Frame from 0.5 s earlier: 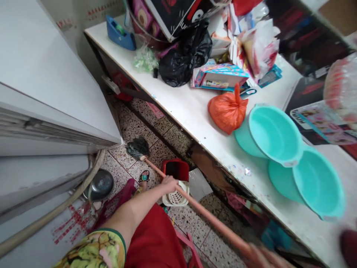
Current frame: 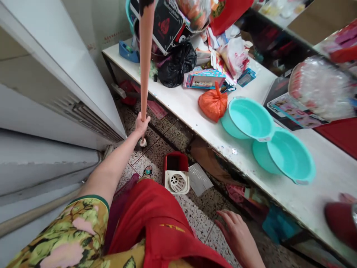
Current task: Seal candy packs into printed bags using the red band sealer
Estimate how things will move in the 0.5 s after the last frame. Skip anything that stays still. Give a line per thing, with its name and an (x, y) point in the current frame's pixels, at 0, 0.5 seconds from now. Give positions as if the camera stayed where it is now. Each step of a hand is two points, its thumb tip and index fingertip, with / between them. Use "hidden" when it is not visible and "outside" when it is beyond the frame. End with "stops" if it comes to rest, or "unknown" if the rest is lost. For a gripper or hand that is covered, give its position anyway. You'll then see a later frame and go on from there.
mop with pink handle: (175, 152) (155, 83)
right hand: (217, 218)/(216, 212) (244, 244)/(239, 233)

